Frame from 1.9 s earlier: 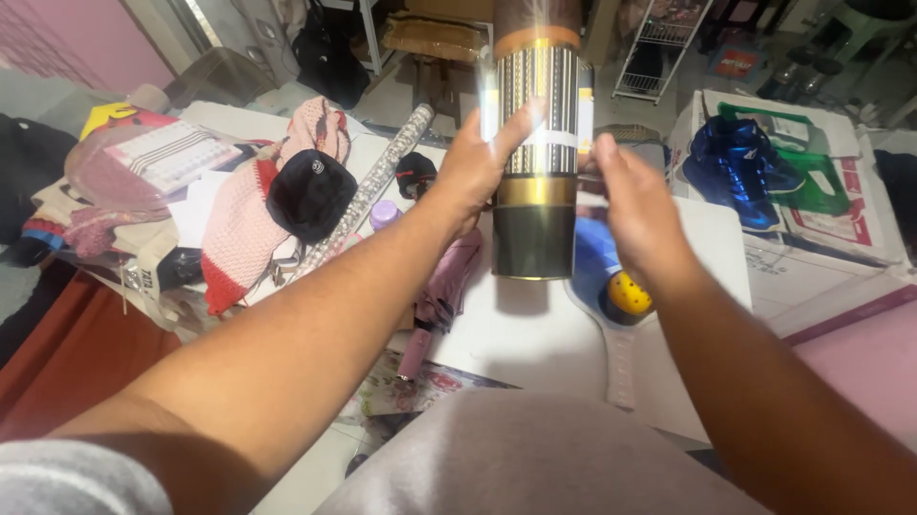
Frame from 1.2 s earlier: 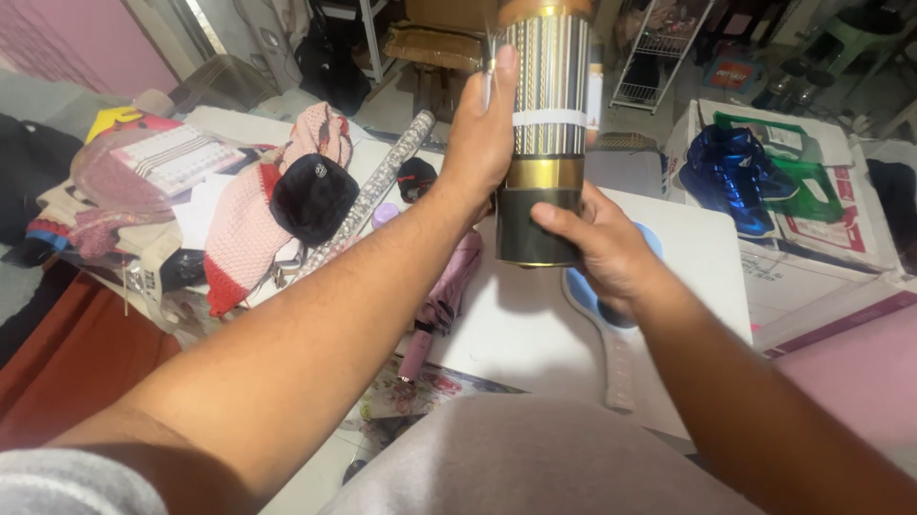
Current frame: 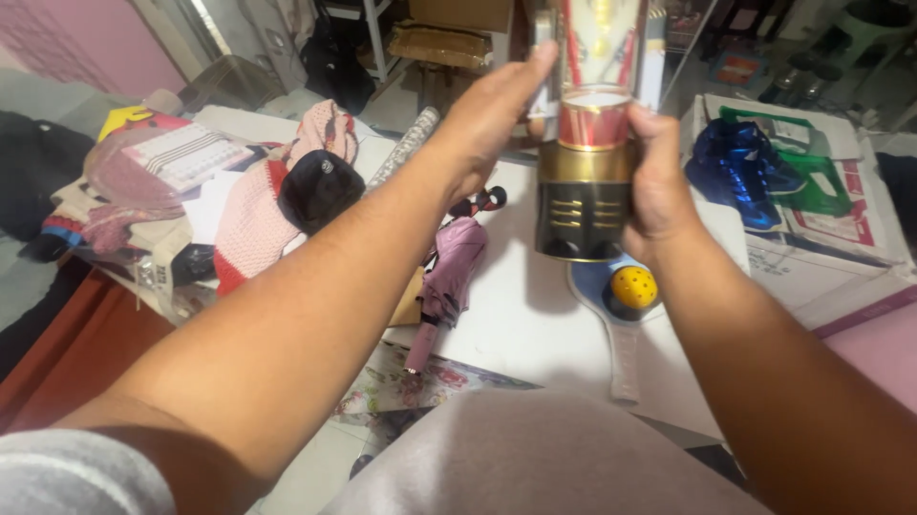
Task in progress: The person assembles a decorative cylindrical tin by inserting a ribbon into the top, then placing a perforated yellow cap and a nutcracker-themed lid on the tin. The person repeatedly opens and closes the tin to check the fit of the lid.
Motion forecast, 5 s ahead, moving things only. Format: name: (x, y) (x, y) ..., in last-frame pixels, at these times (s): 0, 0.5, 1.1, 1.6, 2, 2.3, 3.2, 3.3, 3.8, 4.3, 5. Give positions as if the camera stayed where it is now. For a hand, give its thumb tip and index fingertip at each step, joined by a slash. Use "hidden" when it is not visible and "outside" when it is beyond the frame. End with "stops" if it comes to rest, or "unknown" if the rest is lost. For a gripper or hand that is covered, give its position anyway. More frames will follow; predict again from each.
nutcracker cylindrical tin: (593, 97) (573, 120) (517, 172) (518, 185) (516, 189) (517, 190) (516, 211) (518, 210) (519, 222) (523, 225) (519, 230)
yellow perforated ball: (633, 288) (633, 288) (633, 288) (630, 291) (630, 293) (631, 293) (629, 291) (631, 287) (633, 289) (695, 104) (591, 158)
left hand: (548, 44)/(563, 77) (576, 119)/(550, 93) (530, 172)/(517, 150) (529, 188)/(512, 163) (525, 195)/(509, 164) (528, 213)/(502, 157) (527, 230)/(494, 169) (528, 230)/(493, 166) (530, 238)/(497, 178) (534, 246)/(517, 186) (528, 265)/(516, 189)
right hand: (638, 104)/(582, 109) (618, 140)/(568, 146) (621, 253)/(635, 231) (616, 299)/(650, 286) (618, 301)/(649, 284) (619, 303)/(658, 287) (609, 301)/(645, 273) (609, 299)/(647, 277) (616, 300)/(653, 271) (718, 113)/(708, 94) (603, 172)/(593, 139)

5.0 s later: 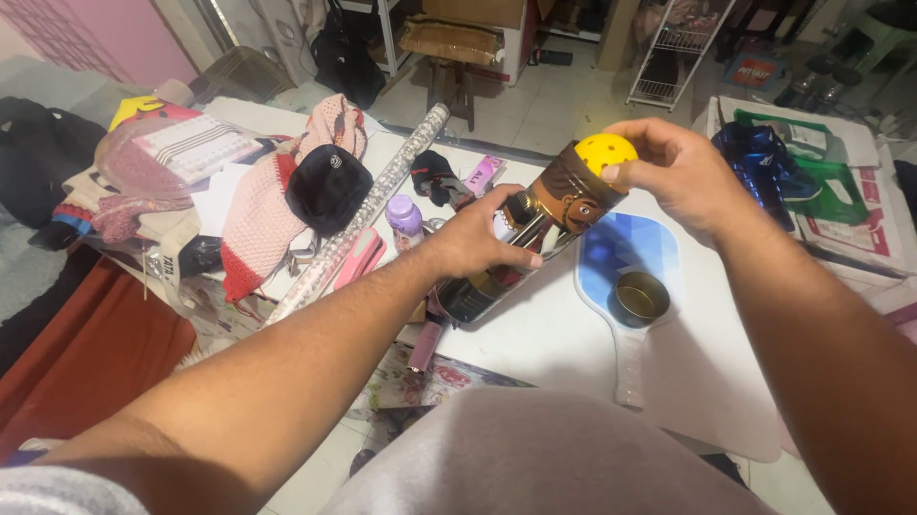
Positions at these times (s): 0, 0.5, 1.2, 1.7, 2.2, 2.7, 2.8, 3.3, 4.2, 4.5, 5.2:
nutcracker cylindrical tin: (529, 232) (531, 240) (512, 231) (510, 222) (511, 228) (527, 218) (533, 211) (550, 208) (550, 211) (556, 208) (573, 209)
black and gold tin lid: (639, 299) (639, 299) (635, 299) (735, 168) (695, 169) (639, 78) (626, 81) (591, 93) (588, 98) (594, 93) (610, 79)
left hand: (537, 267)/(526, 190) (535, 276)/(523, 197) (521, 255)/(508, 200) (521, 242)/(512, 198) (520, 244)/(511, 198) (531, 241)/(522, 191) (536, 238)/(525, 185) (550, 232)/(548, 181) (546, 237)/(546, 183) (555, 231)/(556, 183) (565, 219)/(571, 179)
right hand: (614, 175)/(604, 141) (619, 190)/(606, 165) (618, 317)/(650, 295) (762, 167)/(739, 152) (753, 142)/(703, 150) (650, 91)/(648, 22) (632, 93)/(627, 27) (599, 104)/(589, 34) (596, 108)/(587, 46) (602, 106)/(594, 43) (632, 84)/(597, 36)

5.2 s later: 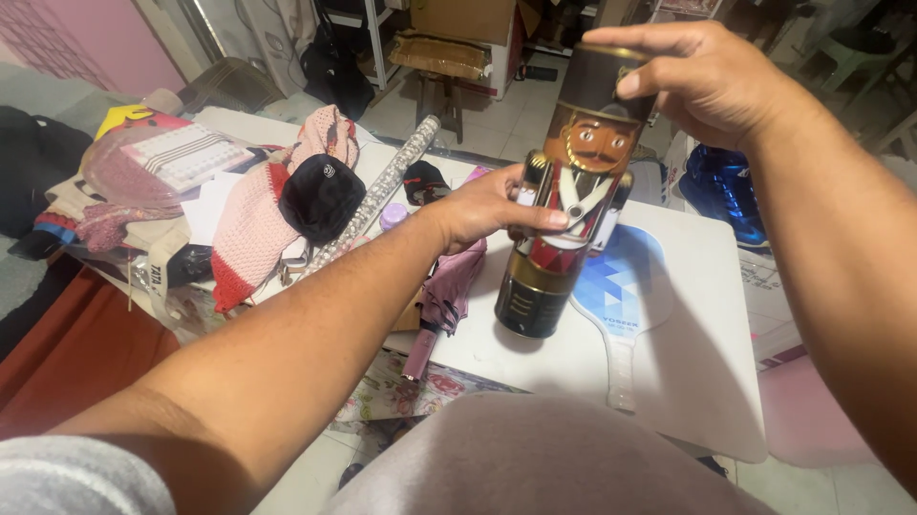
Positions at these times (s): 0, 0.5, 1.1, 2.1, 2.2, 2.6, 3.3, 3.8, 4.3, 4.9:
nutcracker cylindrical tin: (569, 212) (572, 187) (568, 217) (559, 169) (563, 163) (561, 155) (587, 171) (596, 215) (590, 206) (597, 216)
black and gold tin lid: (610, 82) (610, 55) (596, 112) (546, 52) (554, 46) (553, 41) (614, 53) (640, 125) (623, 112) (657, 110)
left hand: (562, 221)/(566, 182) (569, 199)/(568, 174) (569, 236)/(569, 191) (552, 164)/(556, 169) (561, 162)/(557, 170) (564, 154)/(557, 152) (600, 189)/(573, 145) (594, 259)/(565, 172) (605, 251)/(547, 167) (588, 214)/(601, 190)
right hand: (627, 89)/(592, 43) (623, 87)/(618, 50) (587, 144)/(598, 108) (577, 213)/(595, 152) (596, 198)/(624, 142) (565, 222)/(620, 156) (589, 208)/(603, 180) (590, 213)/(599, 201) (593, 204)/(589, 189) (647, 162)/(705, 73)

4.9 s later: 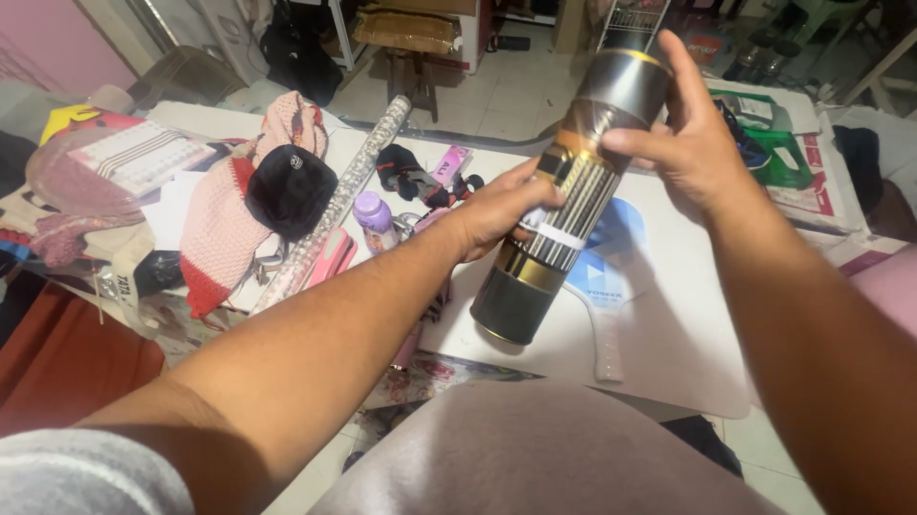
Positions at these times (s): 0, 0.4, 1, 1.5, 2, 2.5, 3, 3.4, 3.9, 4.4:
nutcracker cylindrical tin: (570, 197) (589, 188) (613, 184) (609, 179) (549, 190) (520, 208) (491, 197) (485, 185) (462, 210) (465, 218)
black and gold tin lid: (626, 83) (657, 110) (684, 120) (706, 128) (586, 84) (544, 96) (474, 81) (464, 57) (448, 86) (474, 115)
left hand: (560, 196)/(574, 170) (544, 130)/(567, 161) (532, 160)/(556, 150) (520, 182)/(513, 173) (576, 215)/(519, 122) (531, 209)/(506, 134) (500, 183)/(471, 123) (493, 177)/(466, 109) (479, 194)/(447, 141) (492, 216)/(454, 144)
right hand: (617, 139)/(674, 40) (641, 119)/(654, 104) (663, 151)/(647, 173) (670, 120)/(704, 128) (548, 135)/(613, 55) (532, 153)/(545, 103) (474, 163)/(509, 87) (466, 149)/(486, 87) (467, 123)/(472, 70) (455, 163)/(461, 66)

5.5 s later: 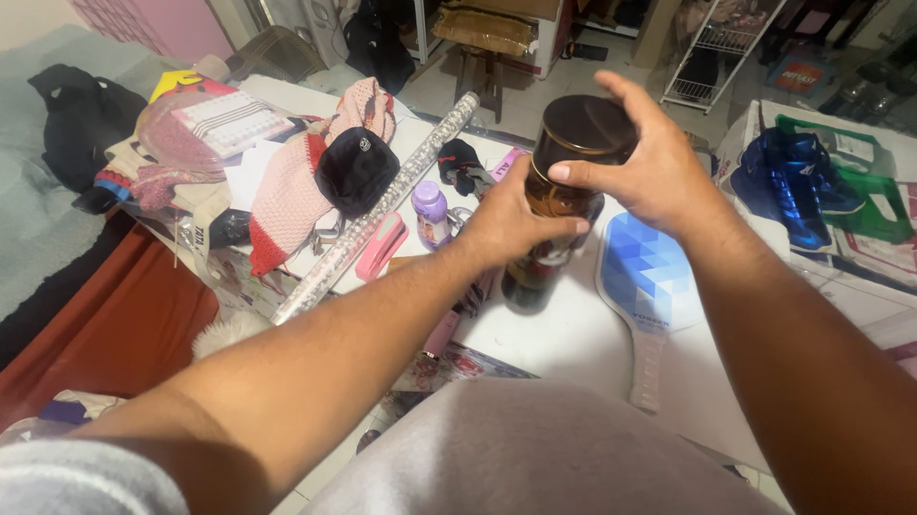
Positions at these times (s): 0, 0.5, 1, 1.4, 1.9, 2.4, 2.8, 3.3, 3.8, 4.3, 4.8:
nutcracker cylindrical tin: (552, 236) (545, 186) (551, 184) (526, 148) (515, 150) (521, 180) (518, 210) (525, 251) (535, 252) (552, 277) (586, 296)
black and gold tin lid: (586, 136) (545, 81) (554, 80) (517, 51) (504, 48) (527, 63) (532, 97) (548, 161) (546, 163) (555, 184) (590, 206)
blue and white pickleball paddle: (649, 278) (649, 278) (662, 281) (615, 236) (599, 225) (591, 224) stops
left hand: (585, 231)/(553, 164) (572, 167)/(531, 115) (579, 167)/(537, 115) (554, 131)/(495, 69) (539, 130)/(480, 58) (547, 165)/(501, 90) (542, 196)/(504, 127) (552, 243)/(515, 176) (560, 243)/(519, 187) (583, 263)/(527, 206) (617, 283)/(560, 227)
right hand: (561, 174)/(600, 78) (637, 335)/(664, 308) (630, 363)/(666, 324) (590, 306)/(619, 275) (564, 291)/(597, 266) (554, 289)/(589, 267) (604, 129)/(599, 117) (575, 225)/(609, 176) (647, 385)/(669, 355) (664, 380)/(690, 346) (666, 374)/(680, 332)

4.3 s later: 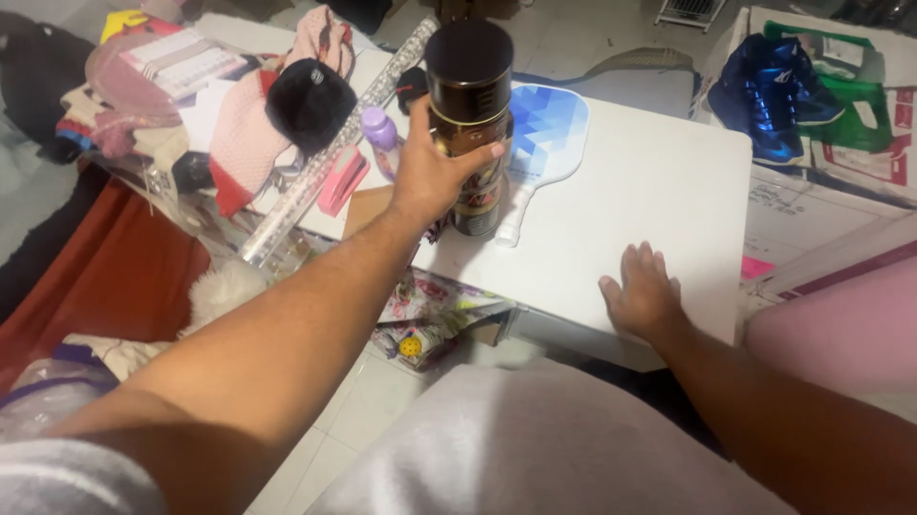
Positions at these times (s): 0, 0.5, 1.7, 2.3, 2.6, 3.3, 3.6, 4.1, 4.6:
nutcracker cylindrical tin: (474, 172) (509, 190) (536, 195) (553, 207) (537, 213) (523, 218) (505, 229) (467, 226) (486, 255)
black and gold tin lid: (468, 67) (506, 91) (505, 108) (521, 133) (510, 143) (515, 141) (496, 150) (512, 133) (511, 145)
left hand: (501, 152)/(446, 97) (537, 173)/(481, 119) (558, 177)/(494, 142) (569, 194)/(513, 158) (560, 201)/(496, 163) (550, 211)/(498, 156) (529, 222)/(481, 168) (507, 225)/(459, 150) (533, 248)/(479, 167)
right hand: (606, 282)/(635, 249) (602, 272)/(621, 233) (636, 252)/(641, 215) (623, 267)/(628, 227) (664, 233)/(690, 201) (640, 259)/(669, 227) (583, 302)/(599, 263) (525, 167)/(561, 101) (487, 160)/(527, 100)

